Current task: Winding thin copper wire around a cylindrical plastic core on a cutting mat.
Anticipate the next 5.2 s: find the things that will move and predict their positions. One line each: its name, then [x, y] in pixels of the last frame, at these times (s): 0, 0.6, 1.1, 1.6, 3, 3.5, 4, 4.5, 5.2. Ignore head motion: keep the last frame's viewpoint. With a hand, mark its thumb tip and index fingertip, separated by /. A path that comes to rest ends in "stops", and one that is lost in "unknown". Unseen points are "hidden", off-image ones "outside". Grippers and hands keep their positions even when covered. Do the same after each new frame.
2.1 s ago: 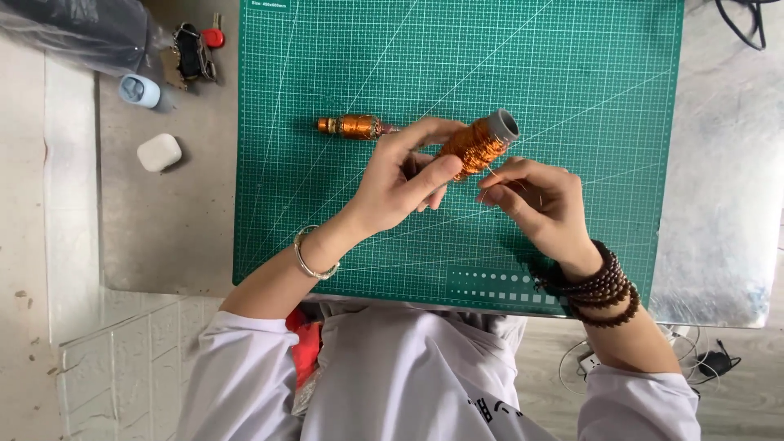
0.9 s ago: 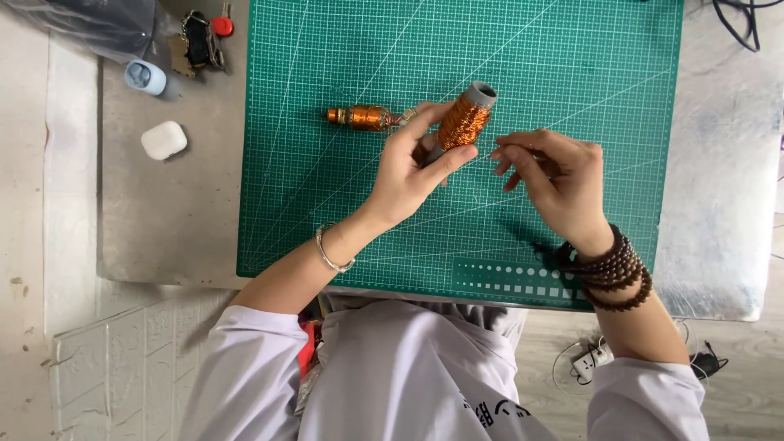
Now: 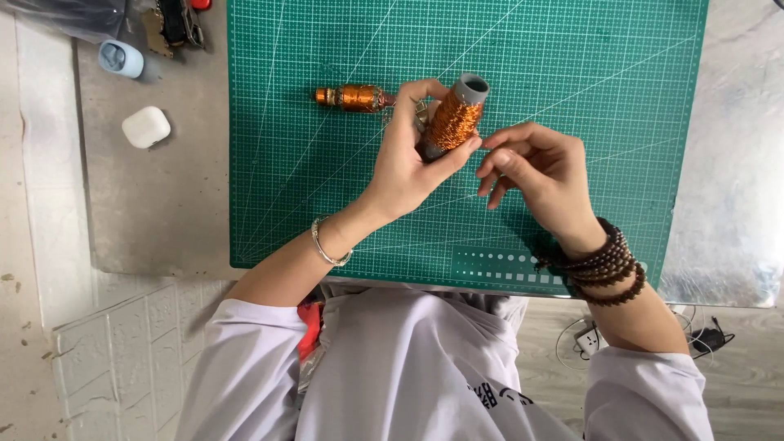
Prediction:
grey plastic core wound with copper wire: [451, 120] [452, 118] [454, 127] [455, 127] [453, 128] [464, 155] [473, 162] [447, 125] [454, 126]
left hand: [476, 144]/[450, 101] [476, 146]/[455, 104] [477, 154]/[457, 107] [477, 151]/[452, 98] [472, 148]/[448, 103] [479, 173]/[467, 121] [481, 179]/[478, 131] [473, 151]/[452, 101] [480, 156]/[460, 104]
right hand: [493, 153]/[483, 147] [510, 150]/[507, 153] [508, 142]/[505, 162] [485, 158]/[486, 149] [491, 147]/[485, 169] [493, 155]/[489, 171] [496, 162]/[485, 152] [479, 173]/[483, 156] [485, 164]/[489, 171]

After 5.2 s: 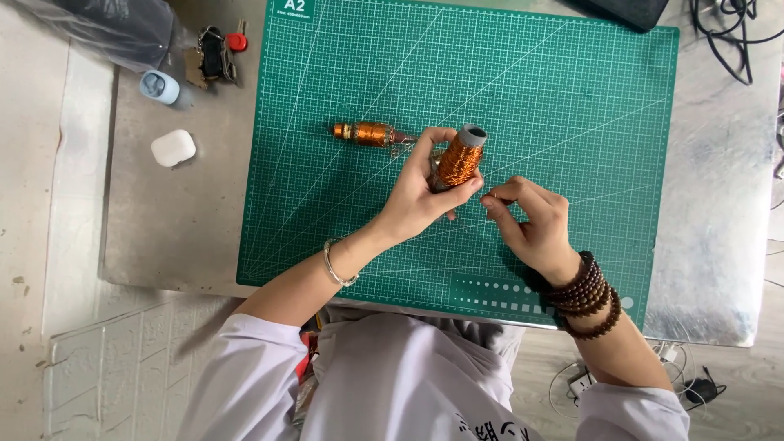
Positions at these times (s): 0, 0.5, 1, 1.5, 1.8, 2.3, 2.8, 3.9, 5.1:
left hand: [479, 189]/[463, 143] [473, 169]/[476, 146] [461, 167]/[471, 138] [458, 166]/[474, 143] [465, 176]/[480, 150] [470, 184]/[483, 152] [462, 174]/[473, 141] [474, 175]/[470, 127] [471, 178]/[469, 131]
right hand: [483, 197]/[486, 203] [490, 195]/[488, 199] [509, 199]/[501, 209] [493, 210]/[489, 209] [491, 190]/[495, 188] [505, 179]/[505, 160] [482, 213]/[476, 189] [488, 183]/[492, 188] [551, 158]/[531, 155]

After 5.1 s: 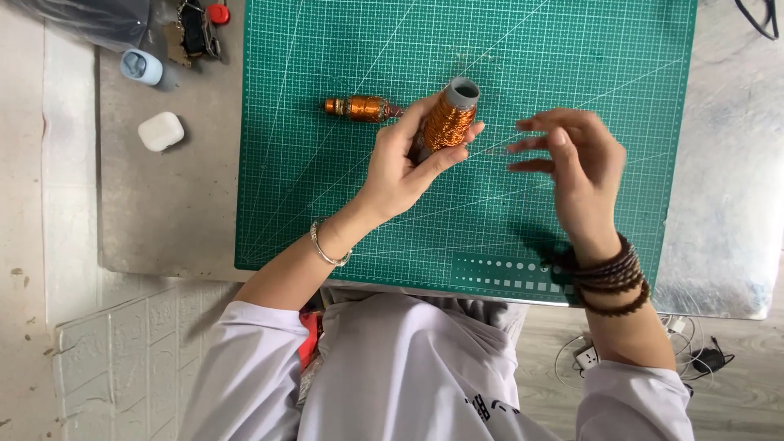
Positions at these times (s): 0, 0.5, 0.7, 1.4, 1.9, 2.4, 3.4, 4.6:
grey plastic core wound with copper wire: [447, 124] [452, 129] [451, 126] [450, 121] [451, 125] [452, 129] [428, 114] [424, 109]
left hand: [470, 152]/[467, 99] [471, 158]/[471, 106] [472, 155]/[471, 105] [472, 149]/[469, 101] [473, 147]/[470, 103] [473, 152]/[474, 102] [449, 127]/[447, 93] [443, 124]/[438, 93]
right hand: [558, 125]/[535, 123] [496, 170]/[493, 165] [484, 176]/[485, 163] [489, 160]/[502, 142] [494, 153]/[492, 149] [498, 150]/[488, 156] [481, 170]/[478, 175] [473, 178]/[469, 182]

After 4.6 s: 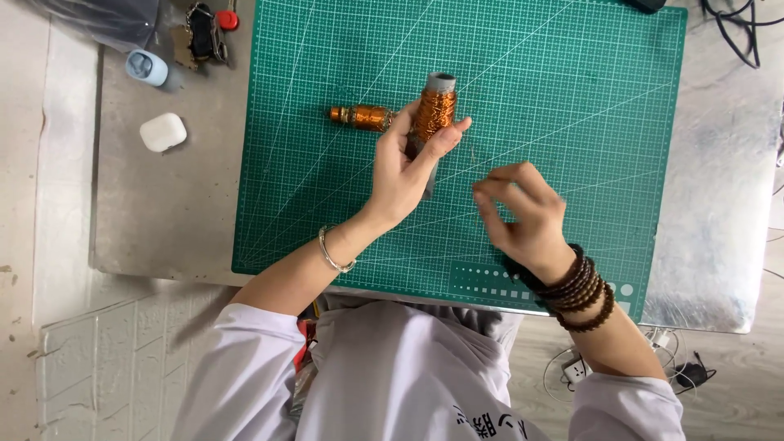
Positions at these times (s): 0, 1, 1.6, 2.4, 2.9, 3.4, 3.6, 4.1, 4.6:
left hand: [451, 134]/[446, 104] [460, 145]/[454, 103] [454, 142]/[447, 98] [447, 139]/[441, 97] [440, 134]/[435, 99] [442, 136]/[438, 97] [452, 159]/[440, 105] [433, 135]/[436, 95] [449, 149]/[446, 99]
right hand: [478, 187]/[473, 191] [518, 172]/[527, 109] [534, 173]/[512, 171] [522, 168]/[519, 164] [500, 190]/[488, 174] [576, 182]/[555, 213] [557, 168]/[546, 190] [573, 177]/[558, 154] [553, 218]/[560, 208]

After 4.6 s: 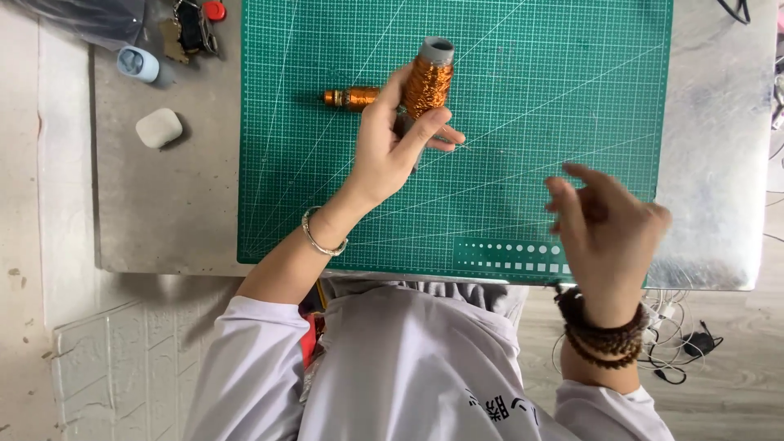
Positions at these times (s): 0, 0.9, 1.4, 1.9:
grey plastic core wound with copper wire: [426, 92] [424, 82] [458, 153] [443, 262]
left hand: [446, 115]/[440, 66] [420, 98]/[434, 60] [434, 172]/[460, 126] [440, 288]/[459, 231]
right hand: [554, 178]/[560, 170] [524, 167]/[518, 180] [515, 188]/[512, 193] [508, 162]/[513, 167]

